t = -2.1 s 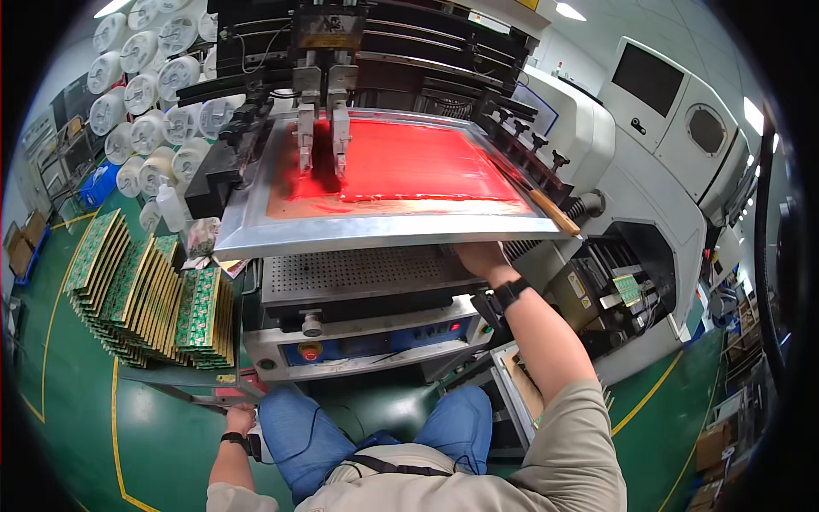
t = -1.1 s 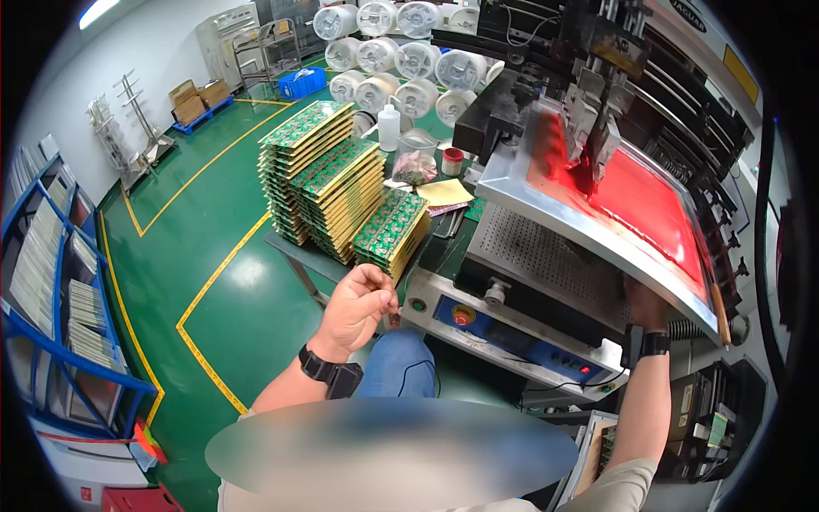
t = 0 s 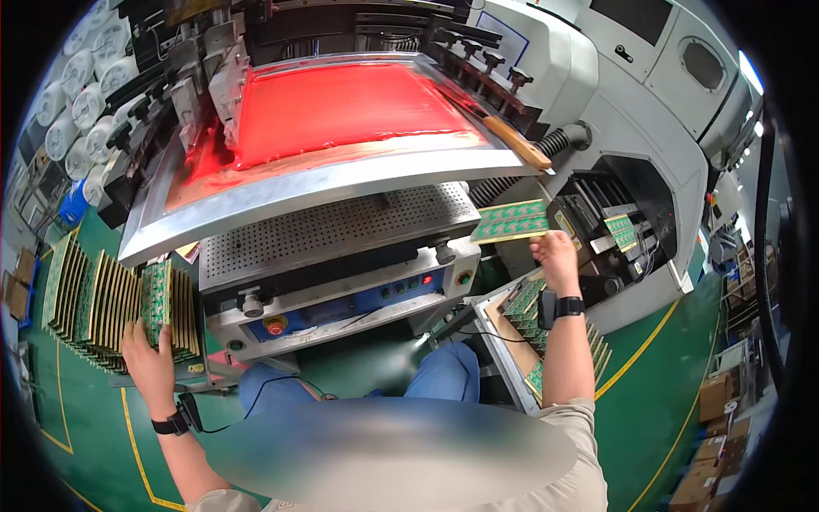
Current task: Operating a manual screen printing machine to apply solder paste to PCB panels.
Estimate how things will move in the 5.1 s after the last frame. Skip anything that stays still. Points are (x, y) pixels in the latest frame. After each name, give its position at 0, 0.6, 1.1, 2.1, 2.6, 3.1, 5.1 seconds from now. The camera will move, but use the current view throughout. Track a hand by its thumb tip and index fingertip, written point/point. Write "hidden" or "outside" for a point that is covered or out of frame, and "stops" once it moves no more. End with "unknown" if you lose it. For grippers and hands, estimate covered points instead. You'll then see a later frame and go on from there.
green PCB panel: (511, 221) (460, 244) (465, 242) (480, 236) stops
green PCB panel: (156, 300) (151, 296) (265, 225) hidden hidden hidden hidden
left hand: (157, 331)/(137, 320) (161, 324)/(138, 315) (254, 246)/(241, 192) (253, 205)/(251, 170) (253, 202)/(250, 172) (269, 187)/(265, 159) (210, 370)/(217, 374)
right hand: (549, 230)/(543, 233) (496, 240)/(491, 239) (437, 202)/(440, 182) (372, 204)/(389, 174) (371, 206)/(386, 176) (377, 203)/(392, 176) (446, 316)/(443, 310)

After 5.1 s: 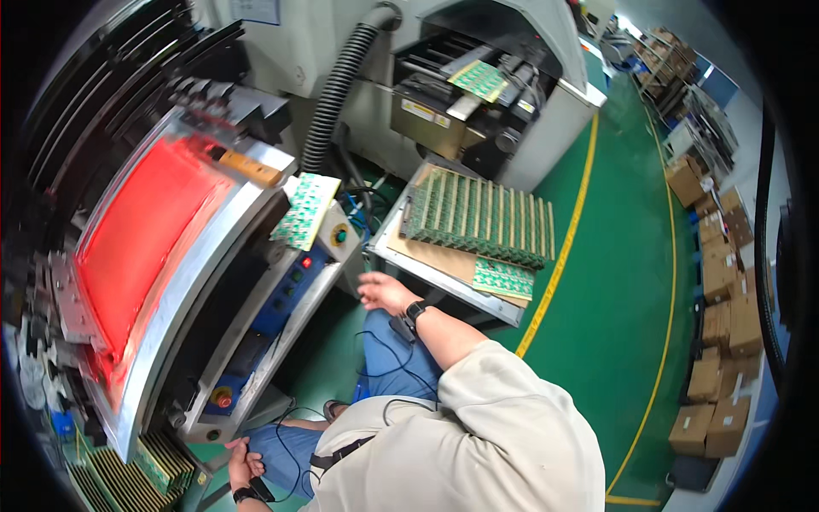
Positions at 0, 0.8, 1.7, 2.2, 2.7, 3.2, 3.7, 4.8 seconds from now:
green PCB panel: (306, 211) (306, 211) (344, 210) (595, 207) (602, 237) (594, 233) (595, 229) hidden
left hand: (239, 444)/(248, 441) (250, 455)/(258, 452) (258, 453)/(266, 449) (252, 454)/(261, 451) (253, 456)/(260, 452) (253, 455)/(261, 453) (254, 453)/(261, 450) (263, 473)/(253, 463)
right hand: (365, 280)/(363, 272) (351, 251)/(347, 257) (357, 239)/(355, 245) (598, 250)/(593, 252) (611, 257)/(610, 262) (596, 257)/(597, 261) (596, 255)/(596, 259) (396, 305)/(395, 307)

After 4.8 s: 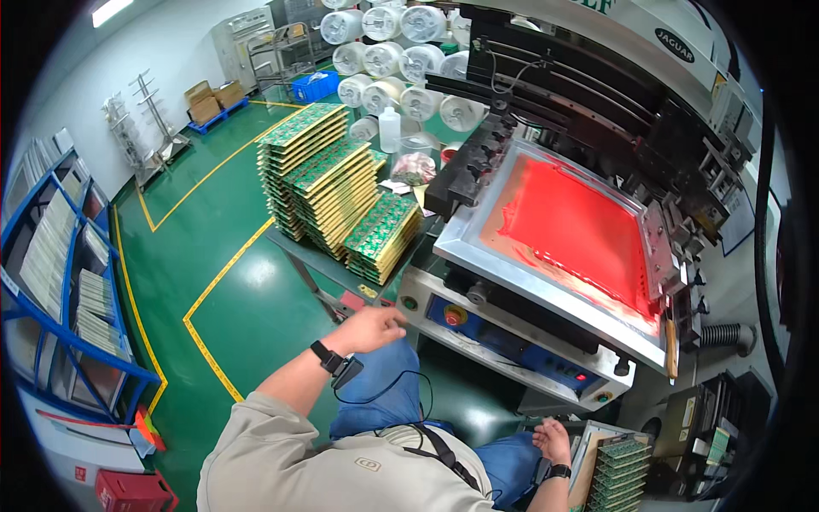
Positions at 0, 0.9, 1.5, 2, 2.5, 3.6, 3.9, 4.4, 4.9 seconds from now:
green PCB panel: hidden hidden hidden hidden hidden hidden (659, 368) (606, 370) (622, 380)
green PCB panel: (380, 225) (380, 225) (380, 225) (380, 225) (380, 225) (380, 225) (426, 270) (484, 295) hidden
left hand: (401, 339)/(404, 325) (401, 269)/(384, 246) (404, 278)/(387, 256) (405, 277)/(388, 258) (403, 281)/(388, 263) (398, 279)/(384, 262) (395, 274)/(383, 258) (421, 284)/(421, 253) unknown
right hand: (548, 423)/(545, 422) (569, 427)/(565, 425) (567, 428)/(566, 424) (555, 412)/(555, 406) (615, 294)/(624, 285) (678, 336)/(681, 329) (673, 387)/(669, 389) (632, 381)/(630, 379) (603, 316)/(618, 303)

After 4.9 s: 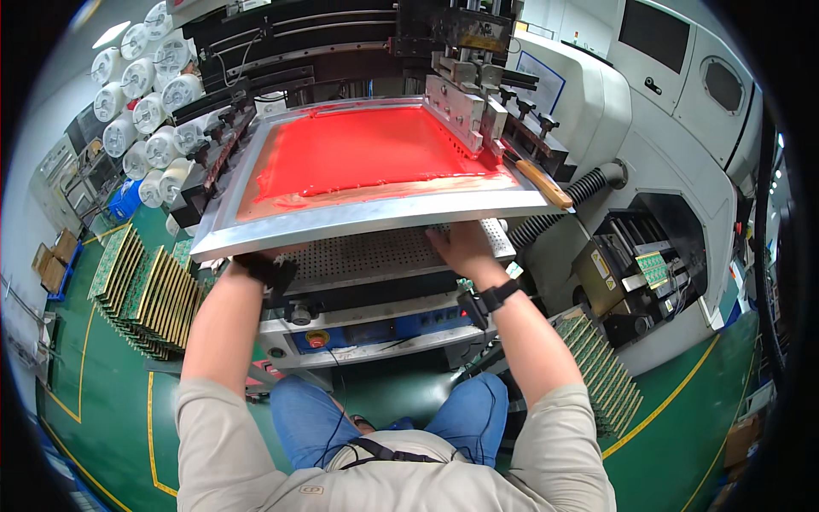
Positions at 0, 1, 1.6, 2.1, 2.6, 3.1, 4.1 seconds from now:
right hand: (435, 230)/(443, 208) (413, 238)/(428, 213) (414, 236)/(427, 209) (446, 282)/(453, 261) (470, 329)/(485, 324) (475, 321)/(488, 309) (478, 297)/(476, 295)

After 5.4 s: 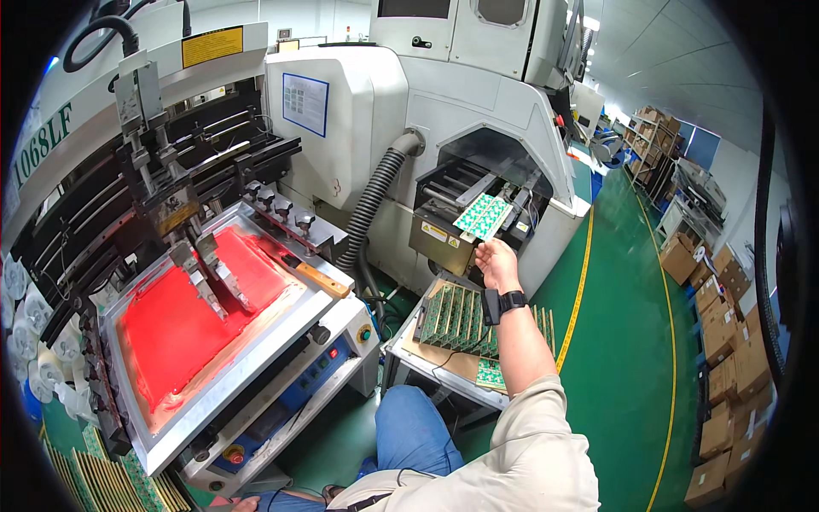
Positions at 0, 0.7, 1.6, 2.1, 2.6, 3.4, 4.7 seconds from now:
bundle of green PCB panels: (103, 497) (103, 497) (103, 497) (103, 497) (103, 497) (91, 473) (145, 448)
left hand: (251, 501)/(258, 501) (259, 494)/(266, 498) (277, 476)/(283, 480) (282, 479)/(273, 474) (205, 472)/(182, 475) (94, 466)/(69, 460) (172, 469)/(124, 455)
right hand: (489, 240)/(487, 239) (489, 232)/(486, 232) (468, 252)/(464, 251) (387, 361)/(386, 362) (394, 351)/(392, 352) stops

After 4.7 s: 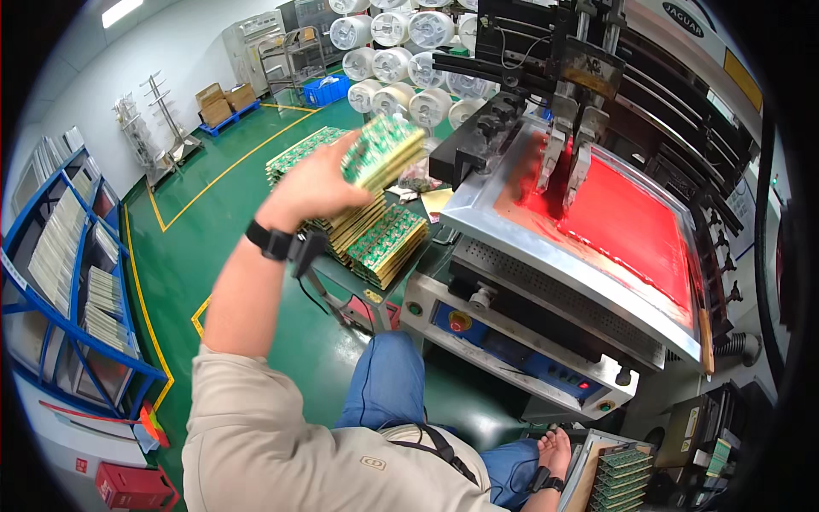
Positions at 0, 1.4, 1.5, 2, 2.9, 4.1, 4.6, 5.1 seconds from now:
bundle of green PCB panels: (381, 154) (387, 240) (387, 240) (387, 240) hidden hidden hidden hidden
bundle of green PCB panels: (305, 152) (305, 152) (305, 152) (317, 167) (392, 217) (392, 230) stops
left hand: (366, 195)/(352, 133) (354, 199)/(334, 179) (316, 169)/(298, 142) (315, 187)/(301, 151) (381, 246)/(369, 205) (396, 257)/(371, 229) (350, 208)/(329, 178) (345, 207)/(323, 177)

